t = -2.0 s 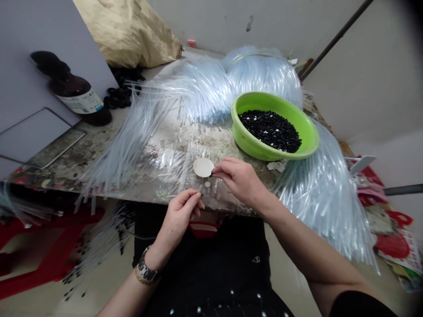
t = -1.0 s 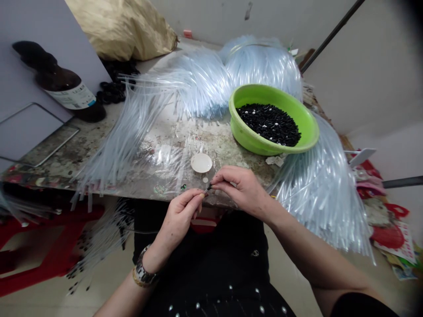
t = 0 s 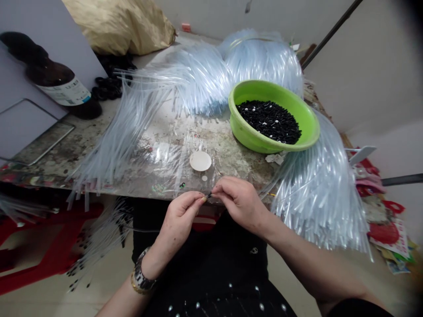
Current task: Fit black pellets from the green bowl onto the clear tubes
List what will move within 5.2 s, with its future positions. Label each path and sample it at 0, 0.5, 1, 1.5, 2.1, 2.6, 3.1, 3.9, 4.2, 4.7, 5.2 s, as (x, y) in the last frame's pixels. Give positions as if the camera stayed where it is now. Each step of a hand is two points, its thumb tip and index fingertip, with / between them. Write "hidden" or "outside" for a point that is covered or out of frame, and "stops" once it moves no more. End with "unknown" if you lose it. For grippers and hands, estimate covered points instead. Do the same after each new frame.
clear plastic tube: (192, 205) (193, 204) (193, 204) (195, 204) (198, 206) (205, 194) (224, 203) (351, 192) (356, 144) (321, 125) (308, 120)
small black pellet: (210, 195) (211, 193) (212, 194) (213, 199) (215, 201) (212, 180) (235, 195) outside (414, 69) (345, 75) hidden
left hand: (204, 199)/(208, 202) (206, 199)/(210, 203) (207, 198)/(212, 203) (208, 198)/(212, 206) (210, 202)/(211, 213) (209, 191)/(210, 186) (226, 201)/(220, 184) (235, 224)/(240, 219) (227, 217)/(232, 211) unknown
right hand: (216, 191)/(215, 199) (217, 192)/(213, 194) (217, 192)/(218, 199) (222, 197)/(223, 208) (223, 200)/(226, 210) (216, 199)/(211, 196) (230, 202)/(230, 210) outside (412, 77)/(401, 83) (341, 85)/(338, 87) (325, 94)/(321, 91)

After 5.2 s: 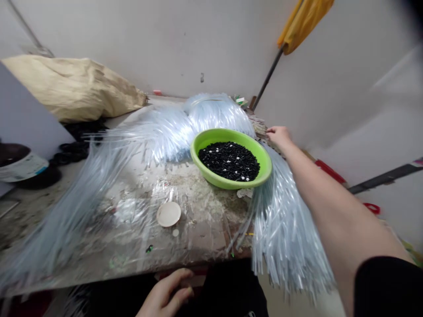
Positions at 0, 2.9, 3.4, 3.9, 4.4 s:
clear plastic tube: hidden hidden (127, 272) (136, 269) (140, 264)
right hand: (268, 135)/(265, 133) (237, 210)/(228, 206) (234, 168)/(229, 165) (231, 167)/(230, 166) (220, 193)/(218, 190)

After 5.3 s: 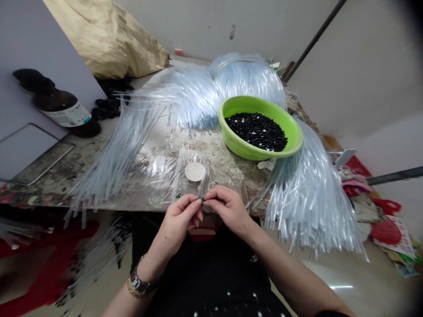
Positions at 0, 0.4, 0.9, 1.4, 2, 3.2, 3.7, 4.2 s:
clear plastic tube: (198, 199) (196, 199) (185, 199) (183, 201) (182, 200) (190, 200) (194, 200) (194, 200)
small black pellet: (203, 201) (200, 201) (205, 176) (202, 173) hidden (202, 186) (204, 189) (203, 191)
left hand: (204, 200)/(202, 208) (201, 201)/(198, 208) (188, 199)/(191, 202) (186, 201)/(187, 203) (185, 202)/(186, 202) (193, 202)/(197, 199) stops
right hand: (205, 201)/(204, 205) (204, 200)/(202, 204) (208, 175)/(207, 178) (203, 172)/(205, 173) (198, 175)/(199, 177) (205, 184)/(205, 188) (207, 188)/(208, 192) (207, 190)/(208, 193)

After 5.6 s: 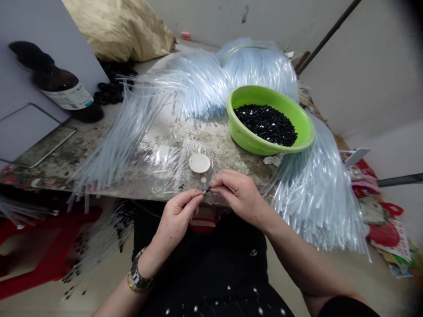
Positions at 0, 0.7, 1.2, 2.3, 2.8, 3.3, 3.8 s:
clear plastic tube: (200, 195) (202, 202) (204, 199) (208, 214) (213, 221) (210, 209) (227, 188)
small black pellet: (208, 189) (209, 199) (212, 195) (217, 214) (220, 221) (218, 198) (213, 135)
left hand: (202, 198)/(206, 199) (203, 201)/(208, 205) (206, 200)/(208, 209) (209, 217)/(214, 221) (214, 223)/(218, 231) (212, 209)/(216, 208) (229, 183)/(227, 168)
right hand: (213, 188)/(212, 194) (216, 196)/(215, 205) (217, 197)/(213, 197) (226, 214)/(225, 225) (231, 221)/(227, 232) (225, 215)/(219, 213) (232, 237)/(227, 237)

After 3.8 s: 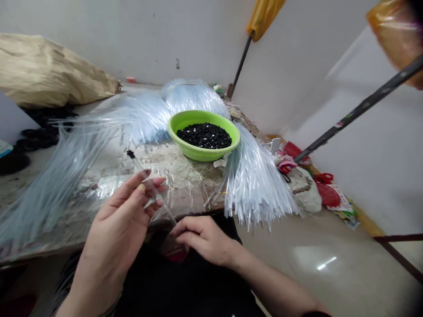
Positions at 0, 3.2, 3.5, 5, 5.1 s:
clear plastic tube: hidden outside outside (74, 284) (84, 291)
left hand: (148, 186)/(148, 176) outside outside (79, 237)/(80, 226) (98, 234)/(101, 225)
right hand: (178, 240)/(173, 241) (241, 142)/(239, 137) (191, 192)/(183, 184) (212, 164)/(209, 165) (216, 149)/(212, 150)

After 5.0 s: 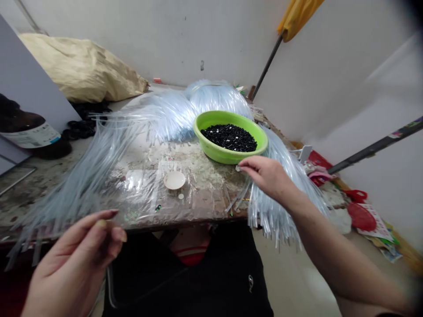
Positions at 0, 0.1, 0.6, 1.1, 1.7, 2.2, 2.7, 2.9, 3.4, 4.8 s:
clear plastic tube: (109, 275) (118, 285) (155, 236) (167, 219) (182, 218) (179, 217) (176, 215) (174, 215) (170, 213) (161, 217)
small black pellet: hidden hidden hidden (228, 151) (190, 215) (188, 219) (186, 220) (184, 219) (179, 219) (184, 181)
left hand: (115, 227)/(116, 215) (132, 227)/(133, 217) (162, 230)/(167, 229) (173, 220)/(174, 221) (189, 217)/(189, 229) (188, 218)/(186, 232) (185, 218)/(183, 228) (183, 218)/(182, 229) (179, 216)/(179, 227) (163, 218)/(168, 224)
right hand: (243, 167)/(238, 168) (246, 151)/(241, 151) (242, 150)/(241, 148) (230, 153)/(229, 153) (193, 219)/(190, 220) (192, 220)/(188, 223) (189, 221)/(186, 226) (187, 220)/(185, 226) (184, 219)/(181, 225) (187, 178)/(187, 182)

